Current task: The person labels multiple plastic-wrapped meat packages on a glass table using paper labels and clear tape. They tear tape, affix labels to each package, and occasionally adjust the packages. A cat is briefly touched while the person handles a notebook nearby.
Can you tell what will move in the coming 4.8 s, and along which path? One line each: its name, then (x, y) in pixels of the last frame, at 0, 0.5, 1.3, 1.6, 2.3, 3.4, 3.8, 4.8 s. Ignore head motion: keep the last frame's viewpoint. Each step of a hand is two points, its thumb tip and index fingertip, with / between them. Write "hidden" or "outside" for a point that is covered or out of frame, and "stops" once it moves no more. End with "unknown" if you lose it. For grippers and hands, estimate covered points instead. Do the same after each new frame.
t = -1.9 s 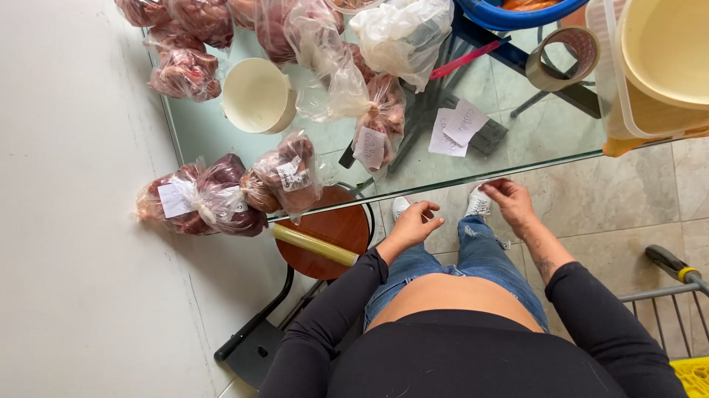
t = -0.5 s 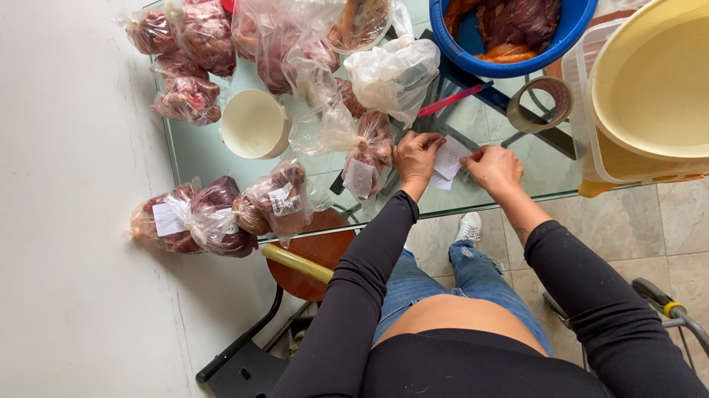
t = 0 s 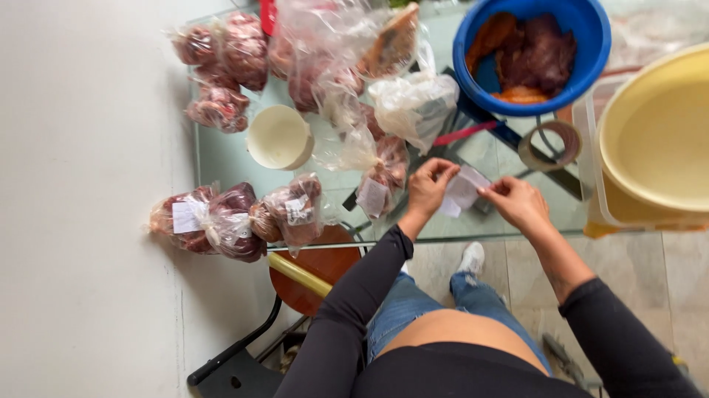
handwritten white paper label: (466, 186) (412, 191) (217, 155) (188, 150) (188, 130) (193, 121) (193, 124) (188, 130)
small clear bag of meat: (218, 108) (218, 108) (218, 108) (218, 108) (201, 122) (204, 114) (206, 115) (191, 123)
left hand: (459, 166)/(455, 167) (390, 179)/(387, 180) (213, 174)/(205, 173) (174, 152)/(167, 152) (176, 130)/(169, 123) (201, 121)/(177, 116) (210, 122)/(176, 116) (207, 128)/(176, 125)
right hand: (478, 192)/(490, 195) (414, 194)/(419, 162) (224, 142)/(226, 132) (192, 140)/(192, 130) (203, 139)/(179, 122) (201, 113)/(207, 98) (211, 108)/(210, 96) (203, 129)/(178, 119)

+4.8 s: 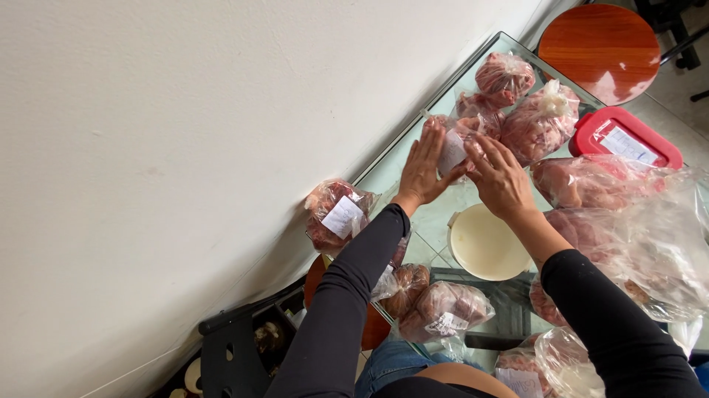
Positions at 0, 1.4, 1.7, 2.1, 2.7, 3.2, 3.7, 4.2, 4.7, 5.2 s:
handwritten white paper label: (452, 151) (430, 161) (428, 161) (461, 161) stops
small clear bag of meat: (456, 142) (424, 152) (421, 150) (450, 158) stops
left hand: (469, 172)/(443, 127) (421, 174)/(419, 166) (419, 171)/(415, 150) (438, 192)/(426, 160) outside outside outside outside outside outside
right hand: (465, 170)/(466, 144) (447, 170)/(434, 131) (442, 173)/(426, 148) (469, 208)/(495, 148) outside outside outside outside outside outside

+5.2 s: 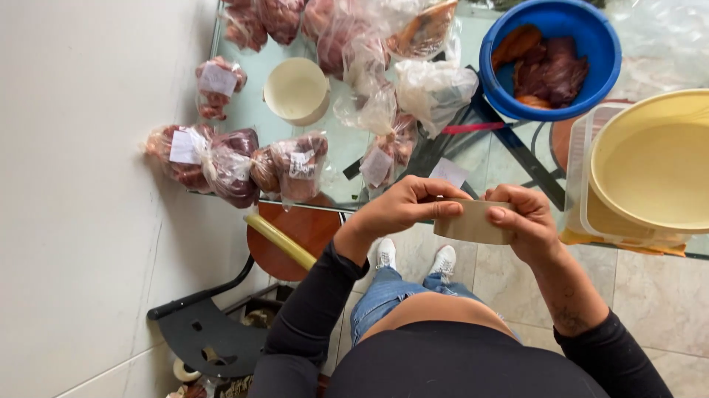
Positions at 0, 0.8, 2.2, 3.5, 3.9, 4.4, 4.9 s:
roll of clear packing tape: (474, 221) (468, 225) (466, 235) (468, 239) (477, 202) stops
left hand: (460, 212)/(471, 207) (445, 213)/(453, 216) (463, 224)/(459, 238) (446, 219)/(450, 231) (443, 187)/(451, 173) (436, 173)/(440, 177) (436, 172)/(437, 179)
right hand: (488, 211)/(492, 219) (495, 207)/(491, 218) (487, 201)/(476, 227) (496, 214)/(494, 237) (455, 212)/(470, 230) (444, 217)/(457, 235) (443, 214)/(456, 232)

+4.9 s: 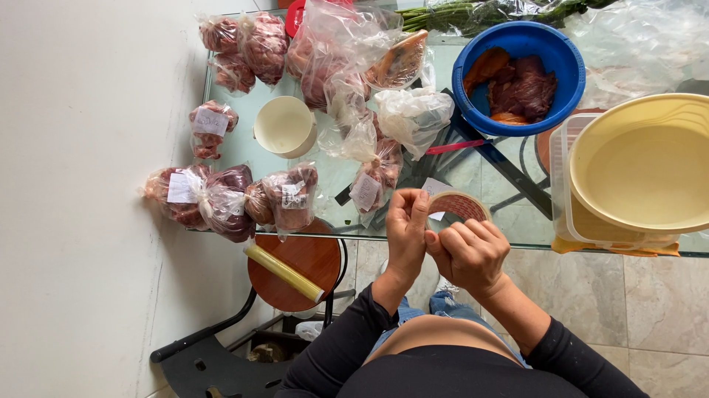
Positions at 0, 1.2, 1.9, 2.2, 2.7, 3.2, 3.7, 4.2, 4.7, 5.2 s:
roll of clear packing tape: (456, 219) (475, 223) (504, 286) (500, 286) (501, 285) (505, 309) (487, 302) (482, 305) (507, 334) (539, 163)
red-handled knife: (455, 147) (455, 147) (455, 147) (455, 147) (455, 147) (475, 149) (501, 279) (491, 280) (437, 277) (429, 198)
left hand: (423, 194)/(425, 201) (449, 212)/(450, 215) (475, 184)/(470, 180) (513, 188)/(509, 180) (497, 178)/(491, 160) (461, 164)/(457, 156) (475, 283)/(509, 279) (467, 282)/(503, 280) (425, 286)/(439, 272) (467, 264)/(460, 264)
right hand: (432, 234)/(449, 250) (497, 212)/(500, 241) (488, 290)/(513, 276) (492, 268)/(507, 283) (505, 274)/(526, 273) (505, 288)/(509, 286) (502, 284)/(499, 282) (499, 282)/(497, 282) (523, 316)/(519, 316) (520, 174)/(513, 152)

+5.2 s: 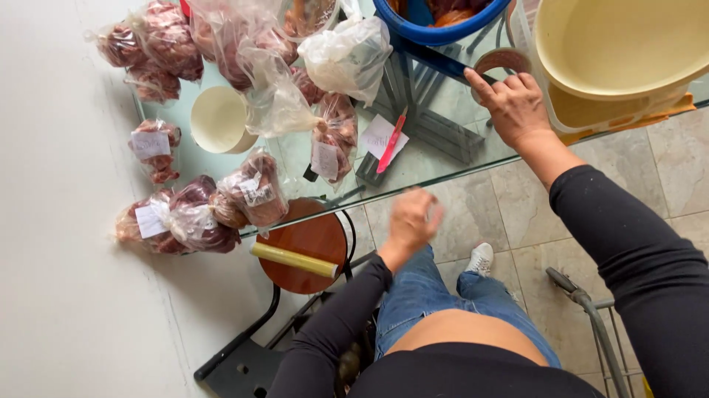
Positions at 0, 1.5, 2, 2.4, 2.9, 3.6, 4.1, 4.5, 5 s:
handwritten white paper label: (151, 144) (151, 144) (151, 144) (151, 144) (151, 144) (151, 144) (151, 144) (165, 146) (175, 141)
small clear bag of meat: (155, 149) (155, 149) (155, 149) (155, 149) (155, 149) (155, 149) (155, 149) (167, 146) (175, 145)
strip of clear tape: hidden (488, 176) (428, 160) (228, 199) (166, 156) (160, 141) (155, 146) (172, 138) (179, 138)
left hand: (440, 203)/(435, 205) (477, 167)/(470, 169) (419, 210)/(408, 212) (212, 254)/(198, 255) (143, 191)/(140, 198) (112, 156)/(108, 144) (114, 147)/(102, 140) (137, 138)/(134, 133) (150, 144)/(142, 135)
right hand: (481, 93)/(465, 70) (519, 126)/(488, 162) (438, 104)/(439, 100) (251, 147)/(255, 139) (180, 115)/(179, 106) (197, 142)/(197, 126) (187, 151)/(156, 121) (192, 147)/(177, 120) (199, 141)/(182, 121)

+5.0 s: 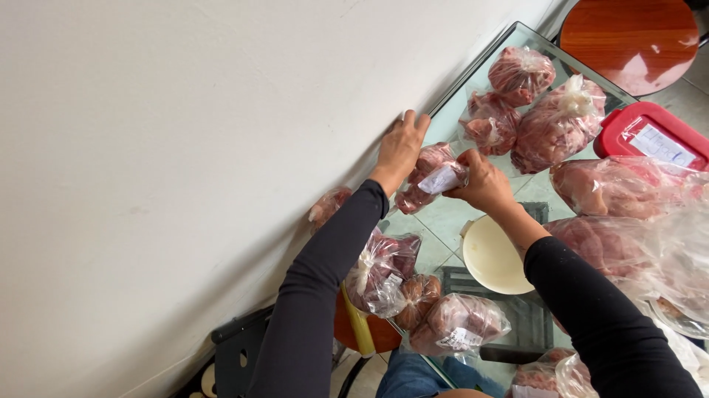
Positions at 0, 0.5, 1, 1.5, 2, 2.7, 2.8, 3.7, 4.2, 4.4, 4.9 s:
handwritten white paper label: (439, 178) (441, 185) (443, 184) (437, 176) (471, 188) stops
small clear bag of meat: (432, 177) (433, 181) (433, 181) (434, 168) (457, 175) stops
left hand: (414, 137)/(422, 125) (471, 172)/(443, 145) (462, 188)/(428, 172) (441, 195)/(430, 146) (468, 207)/(466, 196) outside outside outside outside outside outside
right hand: (447, 196)/(460, 163) (447, 200)/(464, 168) (449, 197)/(466, 169) (446, 189)/(433, 151) outside outside outside outside outside outside outside

